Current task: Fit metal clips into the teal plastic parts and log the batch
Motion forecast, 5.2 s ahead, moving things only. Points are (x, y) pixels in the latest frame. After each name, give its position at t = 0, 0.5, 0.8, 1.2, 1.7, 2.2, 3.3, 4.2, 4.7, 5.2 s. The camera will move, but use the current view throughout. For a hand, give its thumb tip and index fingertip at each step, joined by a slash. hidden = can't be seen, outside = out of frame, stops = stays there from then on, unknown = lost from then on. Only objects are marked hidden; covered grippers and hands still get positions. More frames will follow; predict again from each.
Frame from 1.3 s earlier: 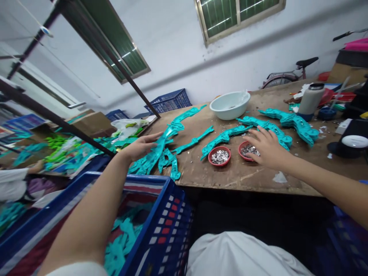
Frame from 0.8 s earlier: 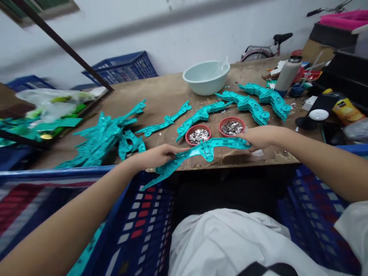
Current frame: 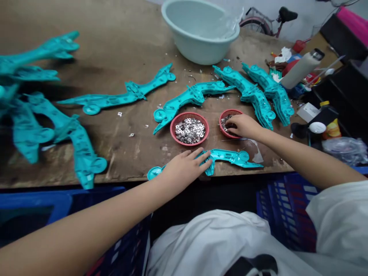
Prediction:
teal curved plastic part: (208, 159) (208, 158) (208, 158) (208, 156) (207, 157) (207, 159) (226, 169) (202, 157) stops
left hand: (194, 168)/(210, 163) (193, 168)/(210, 164) (191, 169)/(210, 161) (193, 170)/(209, 158) (194, 170)/(207, 157) (201, 157)/(204, 150) (245, 156)/(236, 154) (211, 178)/(226, 159) (212, 176)/(226, 159) (212, 174)/(227, 160)
right hand: (228, 129)/(224, 126) (235, 125)/(227, 125) (241, 134)/(239, 133) (238, 152)/(238, 147) (232, 153)/(228, 155) (233, 154)/(227, 154) (239, 160)/(230, 150) (229, 158)/(227, 161) stops

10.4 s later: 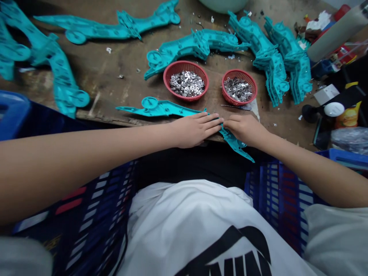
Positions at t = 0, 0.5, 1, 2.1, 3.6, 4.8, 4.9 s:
teal curved plastic part: (194, 115) (194, 115) (192, 117) (192, 116) (214, 125) (196, 119) (195, 119)
left hand: (204, 138)/(221, 128) (204, 139)/(220, 128) (226, 122)/(227, 125) (218, 124)/(216, 127) (239, 115)/(226, 122) (203, 142)/(218, 126) (206, 140)/(217, 126)
right hand: (226, 126)/(221, 128) (226, 125)/(221, 128) (227, 120)/(222, 121) (227, 123)/(226, 124) (230, 115)/(220, 115) (242, 111)/(238, 113) (243, 111)/(239, 113)

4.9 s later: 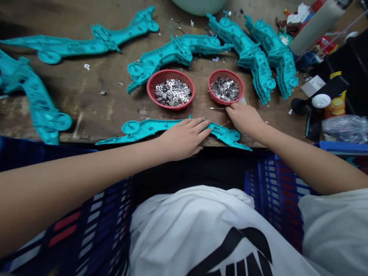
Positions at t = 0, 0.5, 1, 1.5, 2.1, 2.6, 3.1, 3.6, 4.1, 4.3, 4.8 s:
teal curved plastic part: (186, 126) (186, 125) (188, 125) (190, 126) (192, 125) (189, 127) (186, 127) (188, 129) (186, 22) (185, 43) (180, 41)
teal curved plastic part: (103, 40) (103, 40) (103, 40) (103, 40) (103, 40) (103, 40) (103, 40) (103, 40) (103, 40) (103, 40) (80, 35)
thin metal pick tool: (222, 109) (224, 126) (223, 126) (228, 111) (227, 115) (228, 119) stops
left hand: (200, 146)/(209, 130) (202, 141)/(209, 118) (205, 137)/(210, 118) (204, 136)/(212, 123) (202, 136)/(211, 124) (196, 136)/(209, 125) (197, 135)/(210, 126) (161, 133)/(186, 122) (152, 45)/(157, 20) (166, 53)/(173, 41) (122, 49)/(112, 36)
right hand: (233, 112)/(230, 114) (226, 130)/(222, 130) (226, 129)/(223, 131) (223, 118)/(221, 117) (231, 119)/(226, 119) (216, 141)/(211, 133) (220, 142)/(211, 132) (222, 146)/(212, 134) (321, 44)/(289, 70) (271, 79)/(256, 95) (253, 92)/(245, 102)

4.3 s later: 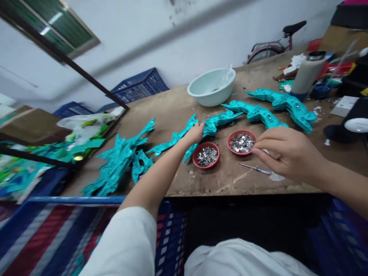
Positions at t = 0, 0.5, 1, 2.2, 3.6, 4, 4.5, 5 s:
teal curved plastic part: (176, 138) (168, 141) (160, 134) (221, 175) (227, 172) stops
left hand: (201, 133)/(204, 124) (182, 137)/(178, 133) (159, 111)/(179, 108) (219, 186)/(234, 181) (225, 196)/(237, 178) stops
right hand: (251, 148)/(251, 155) (247, 154)/(246, 159) (243, 160)/(233, 140) (243, 144)/(244, 143) (252, 161)/(248, 162) (253, 166)/(248, 165) (253, 166)/(250, 167) (254, 165)/(248, 163)

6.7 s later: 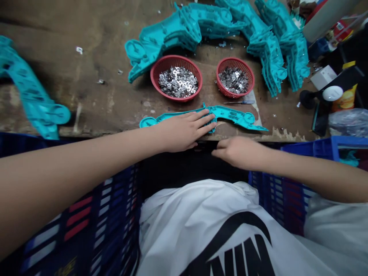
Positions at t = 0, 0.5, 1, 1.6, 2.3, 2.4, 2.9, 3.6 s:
teal curved plastic part: (209, 116) (208, 119) (207, 118) (207, 118) (209, 117) (206, 119) (206, 122) (203, 120)
left hand: (194, 145)/(215, 127) (197, 143)/(216, 127) (175, 85)/(176, 88) (216, 97)/(213, 76) (212, 137)/(221, 121) (206, 141)/(216, 129) (206, 140)/(214, 135) (208, 138)/(213, 112)
right hand: (220, 151)/(216, 152) (221, 138)/(217, 140) (240, 101)/(231, 95) (229, 98)/(216, 91) (230, 107)/(224, 110) (228, 111)/(223, 115) (225, 119)/(222, 122) (242, 108)/(240, 109)

